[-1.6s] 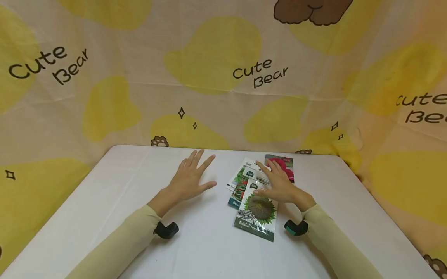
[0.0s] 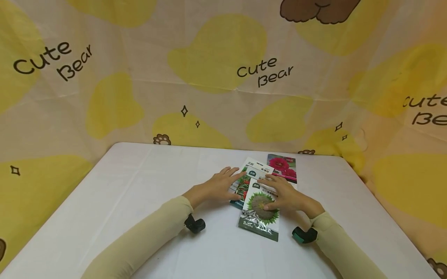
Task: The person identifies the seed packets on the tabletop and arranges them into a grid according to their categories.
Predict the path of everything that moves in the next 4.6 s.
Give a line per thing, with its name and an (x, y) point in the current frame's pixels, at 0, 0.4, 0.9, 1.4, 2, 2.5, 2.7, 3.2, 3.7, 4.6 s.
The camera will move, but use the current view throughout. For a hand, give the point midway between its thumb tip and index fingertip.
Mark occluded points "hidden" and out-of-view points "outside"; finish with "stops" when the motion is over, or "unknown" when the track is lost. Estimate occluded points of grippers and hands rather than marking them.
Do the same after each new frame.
teal seed packet with red flowers: (244, 189) (245, 190) (246, 190) (246, 192) (244, 196) (241, 198) (239, 199) (233, 202) (226, 204) (200, 210)
left hand: (242, 185) (246, 187) (246, 190) (246, 193) (241, 197) (238, 200) (235, 200) (229, 204) (223, 207) (197, 212)

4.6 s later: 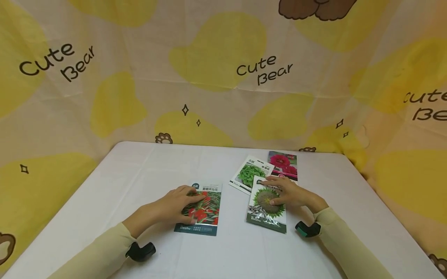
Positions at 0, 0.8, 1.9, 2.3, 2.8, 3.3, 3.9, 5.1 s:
teal seed packet with red flowers: (201, 207) (185, 213) (159, 217) (151, 218) (146, 220) stops
sunflower seed packet: (267, 203) (267, 203) (267, 203) (267, 203) (267, 202) (267, 202) (267, 205) (258, 210)
left hand: (198, 209) (185, 215) (159, 220) (151, 222) (146, 221) stops
right hand: (263, 194) (263, 194) (263, 194) (263, 193) (263, 193) (262, 193) (260, 196) (252, 201)

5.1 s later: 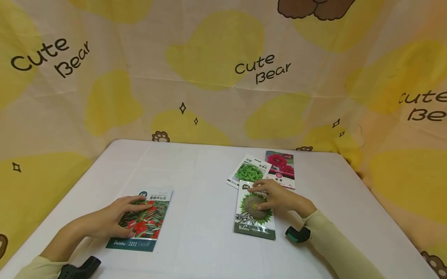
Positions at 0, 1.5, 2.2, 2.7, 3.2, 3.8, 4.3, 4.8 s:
sunflower seed packet: (256, 208) (242, 216) (233, 219) (226, 220) (219, 220) (208, 221) (200, 222) (199, 222)
right hand: (249, 200) (237, 211) (228, 213) (222, 214) (214, 214) (204, 215) (196, 215) unknown

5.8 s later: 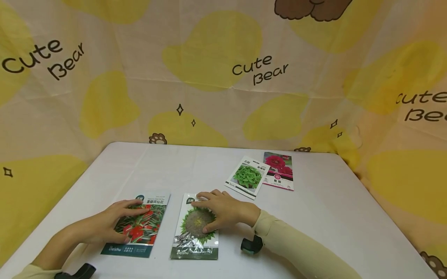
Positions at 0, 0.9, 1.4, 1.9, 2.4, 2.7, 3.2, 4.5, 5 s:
white seed packet with green leaves: (248, 177) (248, 177) (248, 177) (246, 177) (246, 177) (247, 177) (247, 177) (235, 175) (225, 172)
right hand: (193, 217) (208, 199) (223, 188) (234, 183) (240, 180) (242, 179) (242, 180) (230, 181) (221, 179)

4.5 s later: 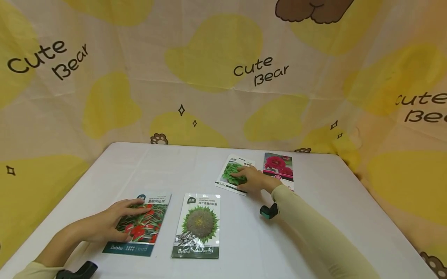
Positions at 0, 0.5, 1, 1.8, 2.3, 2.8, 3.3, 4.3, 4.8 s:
white seed packet with green leaves: (236, 174) (226, 172) (217, 171) (208, 169) (201, 169) (196, 168) (189, 168) (178, 166) (171, 166)
right hand: (231, 181) (222, 179) (213, 177) (205, 176) (198, 175) (191, 176) (185, 175) (174, 173) (167, 172)

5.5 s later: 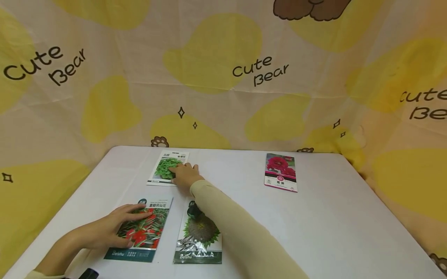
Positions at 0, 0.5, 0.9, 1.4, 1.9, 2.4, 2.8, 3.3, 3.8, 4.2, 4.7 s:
right hand: (165, 175) (164, 174) (163, 173) (166, 171) (175, 169) (191, 173) (211, 171) (233, 162) (260, 158) (273, 168) (274, 172)

